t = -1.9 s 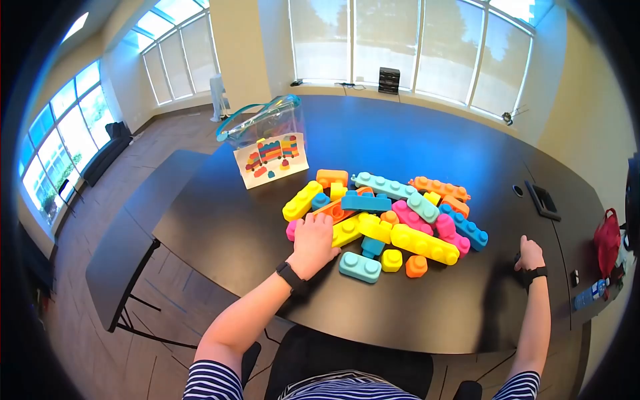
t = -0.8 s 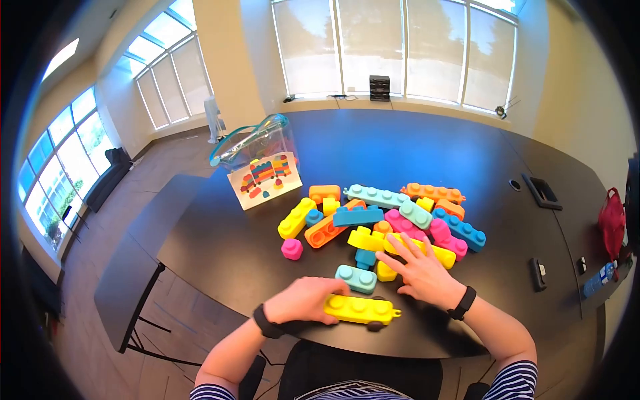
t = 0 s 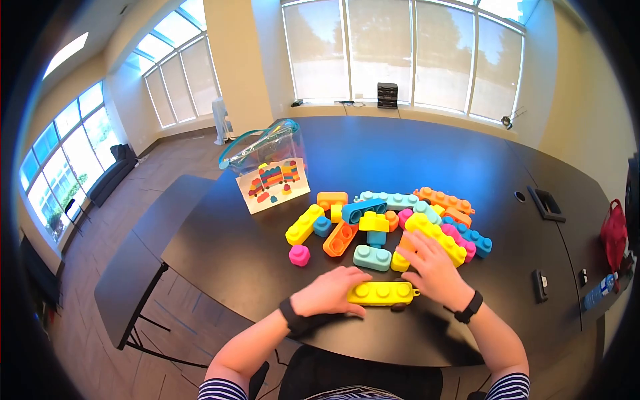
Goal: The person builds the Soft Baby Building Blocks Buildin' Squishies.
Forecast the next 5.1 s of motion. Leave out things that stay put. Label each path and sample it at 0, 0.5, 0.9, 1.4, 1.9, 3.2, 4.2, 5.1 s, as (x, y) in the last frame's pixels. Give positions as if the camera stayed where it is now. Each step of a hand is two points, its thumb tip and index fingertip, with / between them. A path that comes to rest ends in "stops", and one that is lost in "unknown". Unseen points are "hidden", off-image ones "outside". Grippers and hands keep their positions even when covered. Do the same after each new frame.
yellow wheeled train base: (378, 293) (366, 295) (369, 295) (370, 295) (371, 296) (376, 297) (372, 297) (370, 304)
pink single-stud block: (299, 255) (300, 255) (336, 285) stops
pink three-stud block: (406, 217) (406, 217) (406, 217) (406, 217) (406, 217) (406, 217) (404, 225) (341, 272)
orange single-stud block: (426, 258) (426, 258) (426, 258) (426, 258) (426, 258) (422, 285) hidden (443, 259)
yellow four-stud block: (436, 238) (461, 213) stops
left hand: (364, 311)/(370, 278) (300, 267)/(301, 244) (337, 295)/(340, 271) (342, 300)/(347, 273) stops
right hand: (406, 278)/(399, 250) (390, 315)/(386, 283) (390, 316)/(387, 285) (390, 315)/(387, 284) (392, 319)/(390, 282) (429, 281)/(431, 261) (419, 242)/(427, 223) (402, 303)/(394, 281)

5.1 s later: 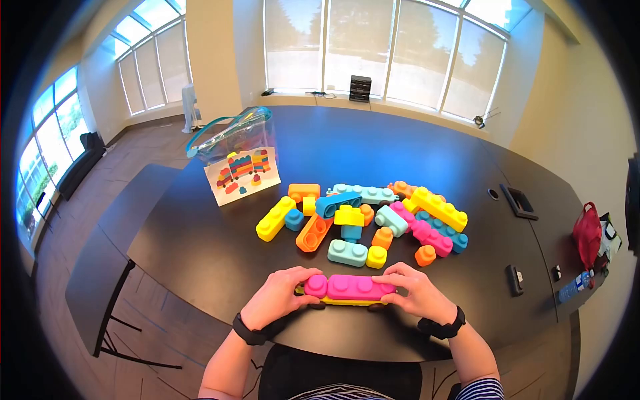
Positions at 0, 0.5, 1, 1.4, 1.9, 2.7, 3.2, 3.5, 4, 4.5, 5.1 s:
yellow wheeled train base: (350, 302) (349, 303) (341, 303) (348, 305) (342, 304) (341, 305) (343, 305) (342, 304) (337, 304) (340, 304) (345, 305)
pink three-stud block: (360, 288) (350, 294) (331, 290) (352, 294) (328, 295) (312, 296) (333, 303) (331, 296) (327, 299) (341, 299) (357, 299)
yellow single-stud block: (309, 205) (309, 205) (309, 205) (309, 205) (308, 204) (324, 193) (339, 278) (337, 281) stops
right hand: (383, 301)/(374, 278) (373, 302)/(362, 267) (351, 318)/(334, 278) (356, 269)/(351, 239) (300, 211)/(297, 194) (319, 209)/(313, 183) (335, 294)/(331, 264) (333, 296)/(329, 267) (328, 299)/(326, 271) (327, 299)/(325, 270) (400, 238)/(388, 215)

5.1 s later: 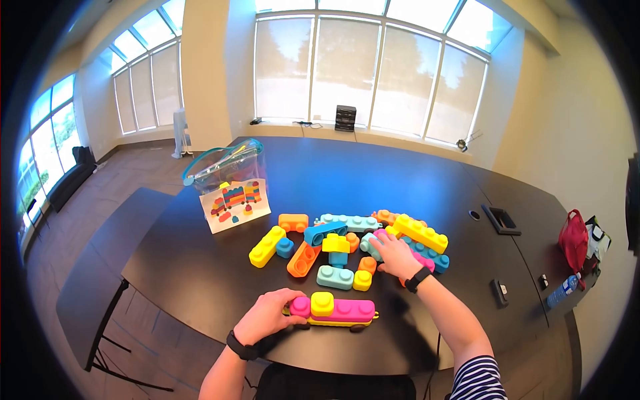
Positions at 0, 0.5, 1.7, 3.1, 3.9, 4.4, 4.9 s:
pink three-stud block: (345, 311) (344, 311) (341, 319) (336, 319) stops
light blue two-stud block: (371, 245) (378, 236) (352, 306) (347, 306) stops
orange single-stud block: (367, 265) (367, 265) (367, 265) (367, 265) (367, 265) (367, 263) (337, 289)
teal three-stud block: (325, 232) (325, 232) (325, 232) (320, 233) (371, 234) (367, 238) (367, 238)
left hand: (306, 322)/(304, 299) (307, 321)/(304, 298) (315, 315)/(316, 289) (310, 315)/(310, 290) stops
right hand: (384, 262)/(372, 242) (383, 247)/(383, 231) (364, 314)/(351, 297) (331, 252)/(324, 225) (388, 254)/(388, 244) (368, 270)/(366, 256) (340, 298)/(334, 273)

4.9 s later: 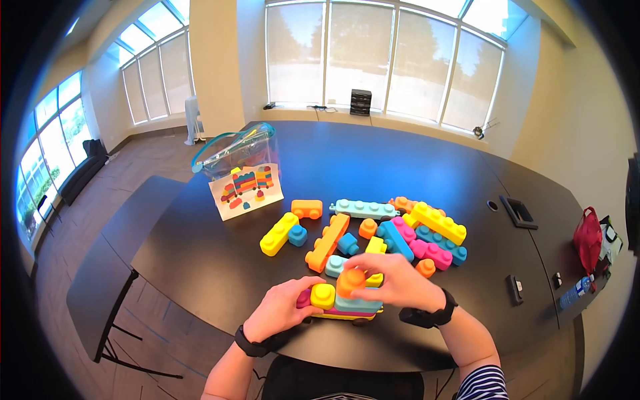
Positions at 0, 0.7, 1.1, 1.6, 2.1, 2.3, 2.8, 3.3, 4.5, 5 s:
yellow wheeled train base: (340, 317) (338, 317) (338, 317) (336, 315) (336, 316) (337, 316) (337, 315) (334, 317) (279, 286) (299, 206)
pink single-stud block: (304, 298) (303, 297) (301, 296) (300, 296) (299, 296) (300, 295) (300, 295) (299, 297) (235, 272) (273, 199)
pink three-stud block: (347, 313) (344, 313) (343, 313) (342, 310) (342, 312) (343, 312) (343, 311) (341, 312) (285, 281) (302, 198)
yellow single-stud block: (323, 295) (321, 295) (319, 295) (317, 294) (318, 294) (318, 294) (318, 293) (315, 295) (250, 268) (283, 189)
light blue two-stud block: (360, 303) (360, 301) (360, 302) (359, 301) (359, 302) (354, 306) (352, 307) (350, 308) (291, 277) (309, 188)
orange single-stud block: (351, 283) (344, 292) (344, 291) (343, 289) (343, 291) (344, 292) (343, 291) (341, 292) (272, 260) (299, 175)
orange single-stud block: (368, 229) (368, 229) (368, 229) (367, 229) (374, 261) (373, 286) (369, 291) (366, 293) (300, 260) (315, 170)
orange two-stud block: (307, 208) (307, 208) (307, 208) (307, 208) (307, 208) (307, 208) (307, 208) (307, 208) hidden (328, 224)
left hand: (321, 312)/(322, 281) (318, 310)/(320, 281) (316, 310)/(318, 282) (317, 311)/(317, 281) (315, 310)/(317, 282) (318, 308)/(318, 282) (319, 308)/(317, 283) (315, 317)/(312, 285) (258, 294)/(252, 268) (286, 213)/(278, 196)
right hand: (354, 293)/(348, 266) (346, 305)/(343, 282) (356, 290)/(345, 272) (366, 230)/(366, 221) (371, 276)/(365, 249) (369, 301)/(362, 272) (364, 305)/(360, 280) (363, 292)/(344, 254) (319, 256)/(314, 243) (324, 261)/(317, 248)

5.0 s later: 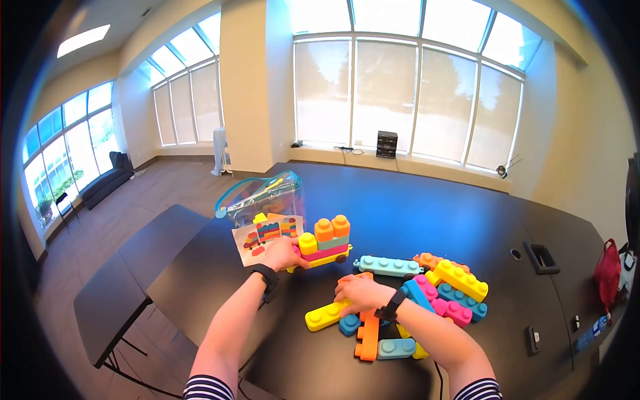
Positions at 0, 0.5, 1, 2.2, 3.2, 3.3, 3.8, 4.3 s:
yellow single-stud block: (307, 243) (316, 244) (317, 247) (316, 253) stops
light blue two-stud block: (333, 243) (341, 244) (341, 246) (340, 254) stops
orange single-stud block: (324, 230) (332, 232) (332, 235) (331, 241) stops
orange single-stud block: (340, 226) (348, 229) (348, 232) (348, 239) stops
light blue wheeled train base: (388, 266) (383, 265) (384, 261) (378, 375) (371, 368) (372, 368) (376, 370) (376, 370)
left hand: (309, 267)/(302, 248) (317, 268)/(310, 251) (316, 270)/(311, 250) (346, 382)/(343, 351) (347, 383)/(354, 350) stops
right hand: (343, 317)/(338, 303) (371, 262)/(365, 248) (386, 274)/(383, 254) (382, 389)/(378, 364) (372, 382)/(371, 356) (373, 381)/(371, 355) (372, 345)/(386, 329) (364, 325)/(381, 302)

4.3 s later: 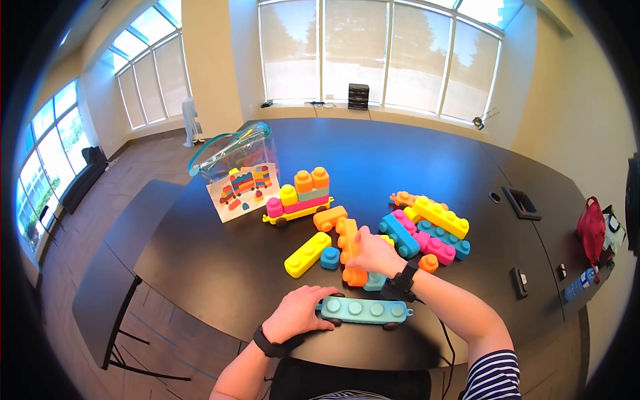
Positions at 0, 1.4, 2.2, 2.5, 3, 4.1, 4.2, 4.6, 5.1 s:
orange four-stud block: (351, 252) (357, 303) (359, 304) (367, 304) (368, 305) hidden hidden (365, 307) (361, 307)
teal single-stud block: (368, 246) (368, 246) (368, 246) (368, 246) (366, 247) (332, 299) stops
light blue wheeled train base: (364, 311) (354, 318) (353, 319) (364, 319) (365, 320) (354, 320) (354, 320) (364, 321) (361, 321)
left hand: (334, 326)/(339, 293) (334, 325)/(336, 289) (333, 312)/(341, 288) (332, 319)/(333, 287) (338, 319)/(337, 290) (335, 319)/(329, 291) (335, 319)/(329, 293) (337, 321)/(332, 295) (336, 316)/(334, 288)
right hand: (346, 264)/(361, 240) (376, 321)/(360, 293) (363, 322)/(356, 289) (380, 286)/(377, 264) (370, 257)/(363, 237) (333, 315)/(333, 292) (332, 315)/(331, 292) (336, 267)/(329, 248) (319, 263)/(301, 247)

